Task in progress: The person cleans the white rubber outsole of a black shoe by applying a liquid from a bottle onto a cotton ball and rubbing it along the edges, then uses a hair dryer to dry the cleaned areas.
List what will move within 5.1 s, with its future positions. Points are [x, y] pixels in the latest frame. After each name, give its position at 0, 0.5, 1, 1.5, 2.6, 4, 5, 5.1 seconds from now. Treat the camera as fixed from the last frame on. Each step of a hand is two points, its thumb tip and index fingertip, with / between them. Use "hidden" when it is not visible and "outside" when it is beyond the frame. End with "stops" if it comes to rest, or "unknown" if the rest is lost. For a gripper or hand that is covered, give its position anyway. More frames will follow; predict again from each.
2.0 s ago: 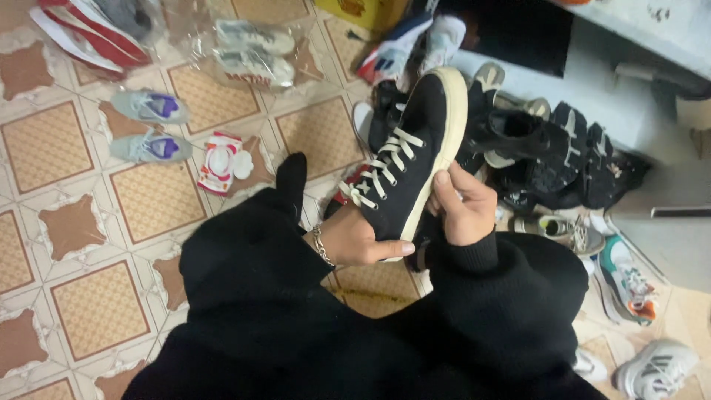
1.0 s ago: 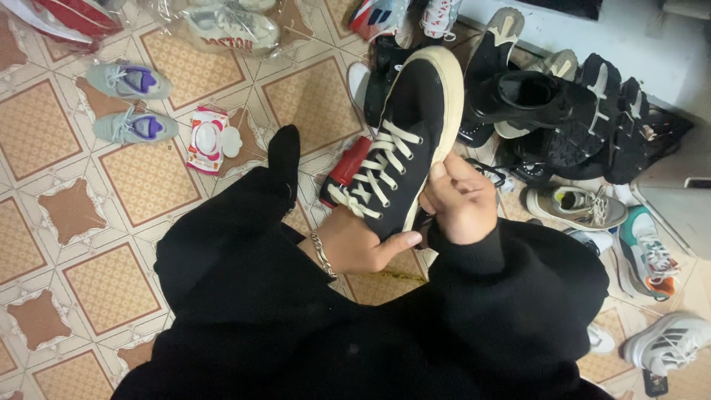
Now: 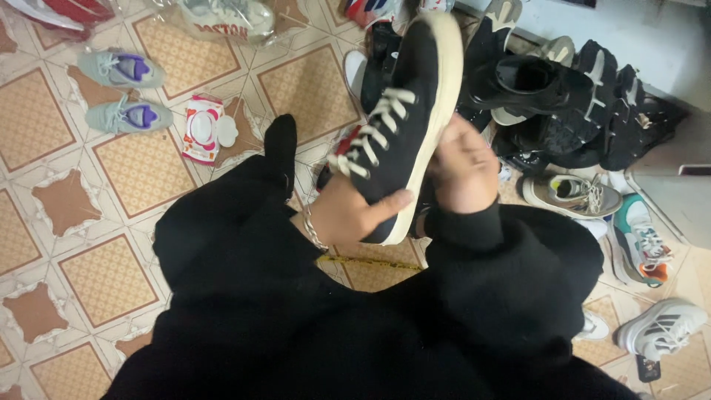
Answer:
black sneaker with white laces and sole: [404, 128] [386, 338] [366, 357] [362, 338] [354, 346] [350, 344] stops
white cotton ball: hidden [568, 221] [492, 329] [456, 358] [482, 338] [476, 334] [460, 351] [473, 330]
left hand: [410, 185]/[411, 156] [352, 349]/[365, 302] [345, 351]/[314, 300] [366, 367]/[351, 305] [431, 381]/[434, 342] [430, 375]/[433, 337] [424, 367]/[431, 344] [424, 368]/[432, 344]
right hand: [440, 130]/[437, 113] [592, 232]/[596, 193] [477, 331]/[503, 314] [449, 360]/[442, 354] [475, 343]/[467, 331] [470, 340]/[459, 321] [455, 356]/[450, 342] [465, 336]/[461, 320]

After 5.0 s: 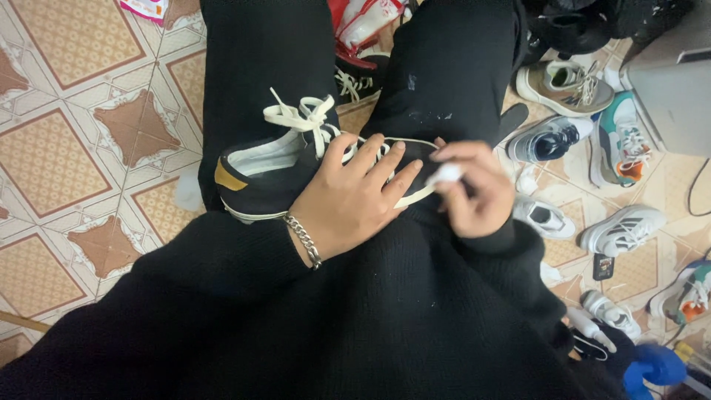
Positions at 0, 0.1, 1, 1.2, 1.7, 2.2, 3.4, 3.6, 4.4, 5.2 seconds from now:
black sneaker with white laces and sole: [322, 169] [322, 171] [323, 164] [321, 164] [322, 160] [325, 154] [323, 143] [322, 143] [323, 142] [323, 149]
white cotton ball: [447, 173] [463, 153] [462, 159] [450, 167] [433, 177] [455, 157] [416, 170] [458, 148] [447, 142] [423, 162]
left hand: [407, 193]/[416, 164] [407, 194]/[417, 164] [406, 200]/[418, 153] [405, 199]/[416, 154] [408, 196]/[415, 149] [412, 187]/[415, 135] [407, 173]/[409, 124] [407, 172]/[409, 124] [402, 170]/[406, 122] [397, 171]/[389, 115]
right hand: [442, 174]/[435, 170] [454, 155]/[450, 150] [453, 159]/[447, 158] [448, 163]/[440, 164] [423, 179]/[423, 174] [442, 157]/[442, 156] [400, 163]/[410, 168] [444, 140]/[443, 153] [428, 136]/[436, 141] [406, 163]/[415, 160]

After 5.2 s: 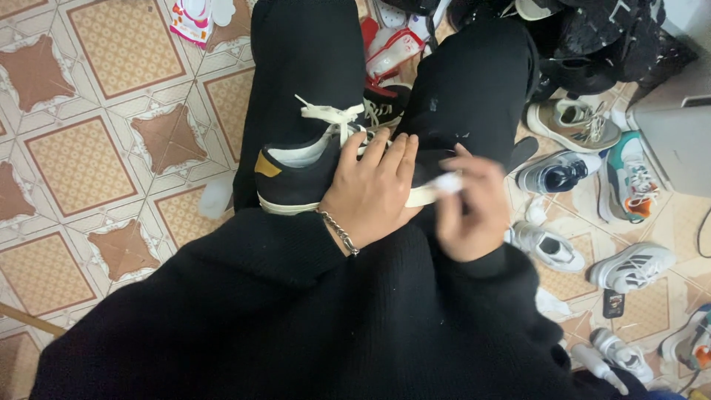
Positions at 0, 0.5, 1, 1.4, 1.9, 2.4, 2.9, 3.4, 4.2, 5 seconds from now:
black sneaker with white laces and sole: [353, 167] [356, 166] [360, 164] [351, 187] [335, 201] [339, 199] [340, 202] [345, 205] [342, 202] [345, 176]
white cotton ball: [448, 183] [432, 194] [502, 158] [511, 218] [468, 241] [472, 229] [442, 266] [432, 278] [434, 280] [435, 230]
left hand: [421, 191]/[417, 139] [422, 195]/[424, 143] [436, 196]/[441, 162] [412, 240]/[439, 209] [424, 258]/[431, 239] [431, 262]/[437, 238] [433, 276]/[431, 251] [425, 278]/[428, 260] [427, 283]/[430, 260] [366, 279]/[390, 257]
right hand: [433, 183]/[440, 181] [418, 190]/[429, 191] [493, 151]/[493, 155] [498, 229]/[478, 215] [451, 246]/[448, 238] [456, 240]/[453, 231] [428, 279]/[426, 264] [416, 293]/[419, 276] [418, 293]/[423, 277] [423, 238]/[418, 224]

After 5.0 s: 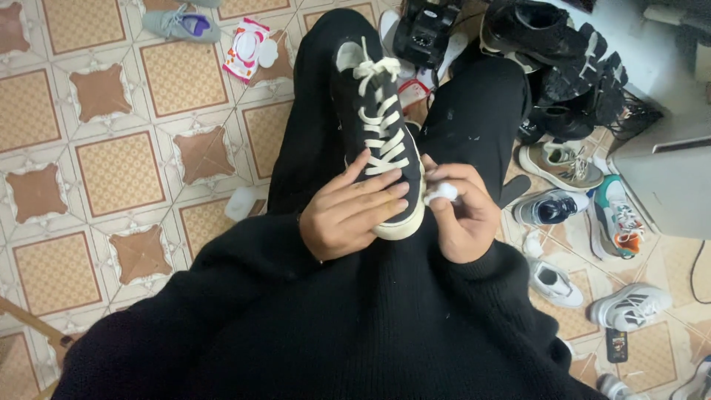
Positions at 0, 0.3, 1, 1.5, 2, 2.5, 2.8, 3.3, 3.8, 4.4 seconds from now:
black sneaker with white laces and sole: [378, 136] [369, 141] [368, 141] [384, 126] [395, 118] [398, 91] [394, 71] [384, 58] [390, 42] [385, 30]
white cotton ball: [443, 192] [431, 208] [411, 227] [417, 225] [469, 182] [488, 130] [484, 102] [470, 94] [461, 72] [460, 57]
left hand: [388, 220]/[408, 205] [386, 216]/[402, 205] [387, 215]/[401, 209] [421, 216]/[428, 187] [425, 182]/[446, 160] [441, 152]/[453, 123] [434, 124]/[439, 94] [439, 104]/[439, 67] [458, 74]/[453, 46] [455, 58]/[462, 34]
right hand: [434, 195]/[429, 191] [420, 209]/[419, 203] [396, 229]/[402, 226] [405, 221]/[407, 220] [452, 178]/[449, 178] [469, 129]/[465, 134] [470, 105]/[458, 112] [450, 98]/[454, 98] [444, 73]/[449, 74] [440, 55]/[448, 65]

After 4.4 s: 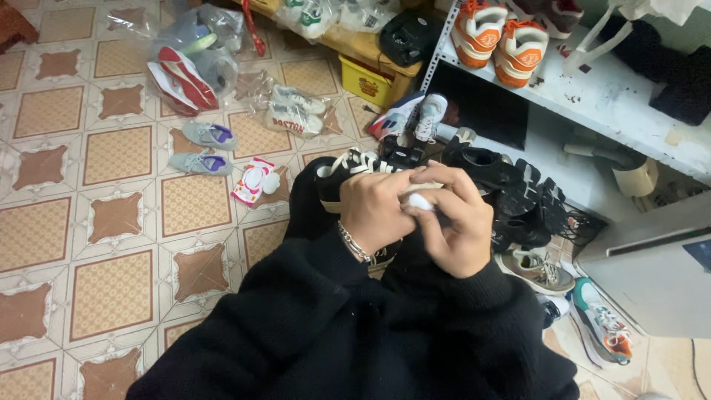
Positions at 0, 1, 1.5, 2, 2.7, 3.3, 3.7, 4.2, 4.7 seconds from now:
black sneaker with white laces and sole: [367, 186] [368, 187] [369, 189] [400, 194] [348, 277] stops
white cotton ball: [419, 202] [441, 195] [425, 211] [488, 205] [515, 227] [439, 223] [384, 234] [350, 234] [342, 241]
translucent plastic bottle with blue and yellow label: hidden hidden hidden hidden hidden [239, 315] [239, 249] [257, 206] [239, 209]
left hand: [418, 199]/[420, 185] [421, 204]/[421, 189] [421, 210]/[420, 202] [403, 220]/[411, 174] [306, 267]/[298, 233] [261, 317]/[242, 311] [265, 260]/[220, 255] [299, 221]/[302, 219] [299, 227]/[304, 228]
right hand: [405, 202]/[412, 207] [425, 196]/[432, 202] [412, 208]/[419, 214] [479, 203]/[470, 203] [504, 234]/[510, 215] [435, 231]/[446, 207] [386, 239]/[395, 215] [346, 243]/[357, 209] [340, 250]/[348, 217]

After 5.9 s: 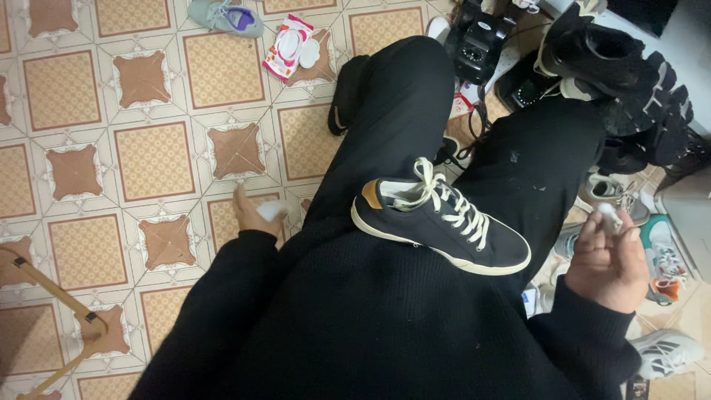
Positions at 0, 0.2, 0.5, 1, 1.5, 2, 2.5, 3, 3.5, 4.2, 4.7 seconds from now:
black sneaker with white laces and sole: [440, 224] [440, 224] [435, 220] [435, 180] [431, 174] [428, 172] [432, 173] [429, 171] [431, 171] [430, 169] [425, 164]
white cotton ball: [609, 217] [590, 210] [572, 216] [492, 204] [443, 200] [473, 180] [428, 201] [455, 177] [430, 195] [446, 186] [434, 191]
left hand: [287, 211]/[238, 185] [323, 193]/[317, 180] [409, 213]/[367, 213] [424, 151]/[384, 188] [418, 162]/[382, 184] [412, 161]/[380, 181] [414, 162]/[383, 184] [409, 161]/[382, 184] [410, 162]/[385, 186] [410, 156]/[384, 181] [410, 154]/[388, 177]
right hand: [631, 233]/[622, 212] [603, 220]/[599, 204] [577, 225]/[583, 210] [479, 206]/[499, 199] [444, 197]/[442, 192] [477, 181]/[476, 178] [427, 197]/[428, 195] [455, 177]/[457, 176] [428, 193]/[429, 192] [442, 182]/[442, 184] [428, 188]/[430, 188]

